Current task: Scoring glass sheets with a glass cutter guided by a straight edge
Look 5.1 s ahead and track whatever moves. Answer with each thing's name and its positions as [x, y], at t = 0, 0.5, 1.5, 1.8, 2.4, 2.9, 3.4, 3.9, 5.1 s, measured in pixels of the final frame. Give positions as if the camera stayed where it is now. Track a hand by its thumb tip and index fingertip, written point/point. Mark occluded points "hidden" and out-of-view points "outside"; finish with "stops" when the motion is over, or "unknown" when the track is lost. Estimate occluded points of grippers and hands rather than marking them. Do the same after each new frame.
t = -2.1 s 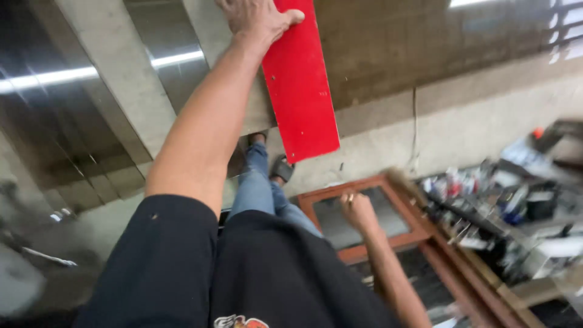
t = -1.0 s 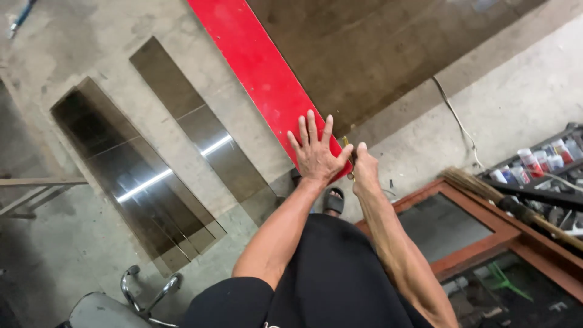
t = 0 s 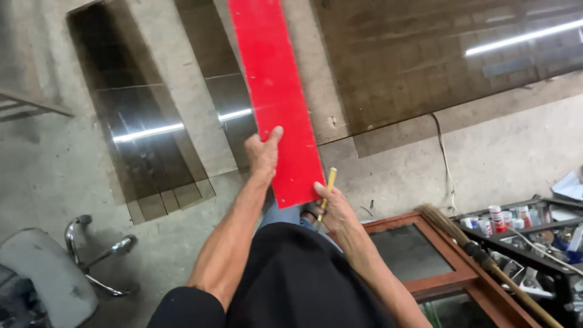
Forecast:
red straight edge board: [271, 82] [247, 88] [342, 54] [349, 46] [349, 46] [338, 34] [329, 3] [326, 1] [345, 57]
yellow glass cutter: [327, 193] [371, 197] [442, 163] [504, 120] [480, 140] outside outside hidden [404, 197]
left hand: [282, 127]/[275, 136] [251, 123]/[249, 137] [356, 72]/[323, 28] [418, 131]/[422, 141] [428, 117]/[429, 118] [350, 46]/[315, 17] [363, 56]/[326, 8] [358, 51]/[326, 9] unknown
right hand: [311, 183]/[315, 188] [361, 199]/[359, 205] [433, 158]/[430, 167] [524, 107]/[503, 103] [475, 126]/[448, 115] outside outside outside [398, 197]/[403, 206]

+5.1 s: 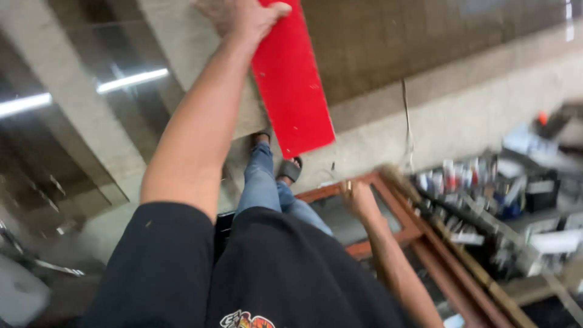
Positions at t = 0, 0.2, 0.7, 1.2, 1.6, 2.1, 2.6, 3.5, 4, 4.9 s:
red straight edge board: [271, 27] [276, 39] [270, 10] outside [257, 10] [202, 45] [154, 56] [299, 1] outside outside
yellow glass cutter: [349, 187] [347, 153] [327, 141] [333, 136] [316, 159] [290, 174] [356, 203] [412, 203] [489, 105] [441, 57]
right hand: [343, 187]/[348, 196] [342, 161]/[342, 167] [339, 129]/[326, 125] [350, 122]/[334, 133] [309, 141]/[308, 148] [277, 172]/[283, 174] [349, 194]/[346, 193] [411, 185]/[401, 186] [502, 92]/[483, 90] [427, 33]/[399, 35]

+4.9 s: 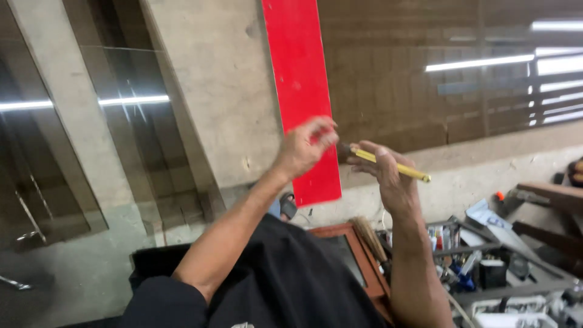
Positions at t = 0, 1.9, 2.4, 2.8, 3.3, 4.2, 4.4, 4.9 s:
red straight edge board: [301, 80] [307, 98] [304, 101] [301, 104] [299, 95] [291, 103] [273, 105] [167, 97]
yellow glass cutter: [390, 164] [356, 161] [351, 235] [343, 192] [339, 184] [317, 225] [309, 220] [338, 225]
left hand: [336, 136]/[332, 124] [319, 89]/[294, 51] unknown
right hand: [380, 147]/[362, 140] [349, 148]/[339, 146] [340, 238]/[343, 244] [345, 192]/[342, 185] [354, 176]/[339, 179] [312, 209]/[311, 214] [300, 213]/[301, 215] [331, 223]/[327, 225]

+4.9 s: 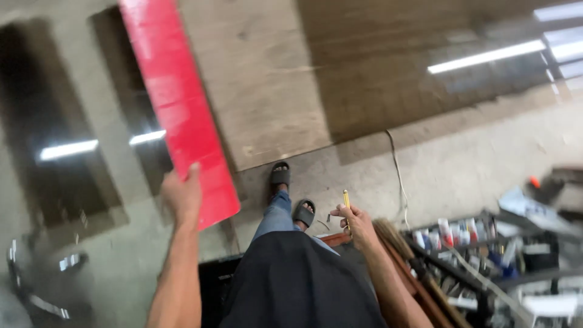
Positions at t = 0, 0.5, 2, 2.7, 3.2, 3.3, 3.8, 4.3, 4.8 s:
red straight edge board: [178, 105] [261, 44] [306, 57] stops
yellow glass cutter: [347, 205] [375, 254] [393, 257] [377, 217] [356, 221] [355, 220] [350, 222] [305, 197] [306, 195]
left hand: [197, 165]/[187, 170] [285, 111]/[282, 126] [381, 265]/[379, 267] [366, 226]/[365, 224] [346, 228]/[341, 223] [345, 227]/[338, 221] [340, 229]/[337, 222] [298, 203]/[295, 201] [299, 201]/[295, 200]
right hand: [339, 204]/[337, 207] [369, 254]/[363, 257] [375, 292]/[385, 283] [333, 324]/[322, 303] outside/[312, 316] outside/[315, 323] outside outside outside

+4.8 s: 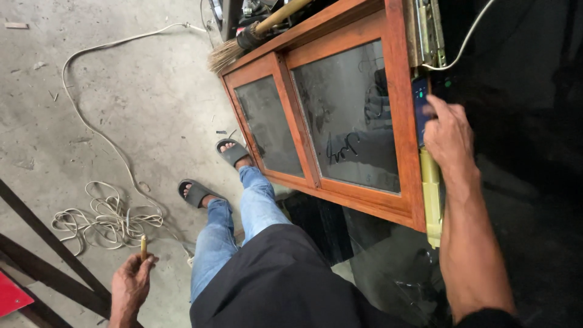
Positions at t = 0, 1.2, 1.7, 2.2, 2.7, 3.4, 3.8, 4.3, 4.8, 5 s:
red straight edge board: [11, 296] [11, 296] [11, 296] [11, 296] [11, 296] outside outside outside stops
yellow glass cutter: [144, 249] [123, 264] [123, 272] [153, 253] [130, 261] [1, 239] [8, 219] outside outside outside
left hand: [151, 259]/[154, 259] [130, 271]/[135, 270] [132, 279]/[136, 278] [157, 266]/[156, 258] [136, 286]/[138, 275] outside outside outside outside outside
right hand: [438, 126]/[430, 96] [434, 117]/[436, 86] [436, 128]/[445, 96] [261, 231]/[268, 231] [119, 251]/[122, 255] [2, 261]/[13, 256] [11, 237]/[19, 234] outside outside outside

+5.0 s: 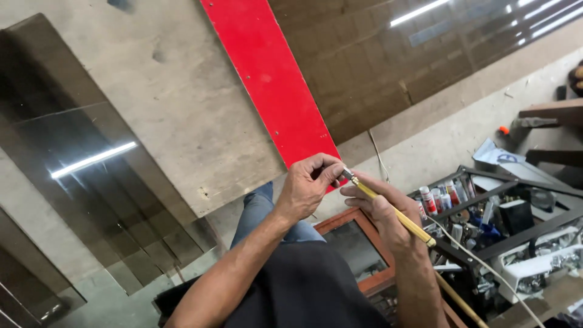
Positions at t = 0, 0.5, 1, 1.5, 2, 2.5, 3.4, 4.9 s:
red straight edge board: [266, 73] [266, 73] [270, 75] [259, 49] [258, 41] [256, 37] hidden [276, 81]
yellow glass cutter: [389, 207] [401, 147] [385, 78] outside outside outside [371, 180] [351, 166]
left hand: [345, 165]/[346, 170] [266, 57]/[217, 30] [284, 71]/[231, 23] [291, 76]/[237, 17] [293, 77]/[237, 15] [288, 75]/[236, 14] unknown
right hand: [378, 196]/[361, 175] [386, 132]/[369, 124] [383, 60]/[358, 60] outside outside outside [363, 167]/[351, 164] [367, 153]/[348, 161]

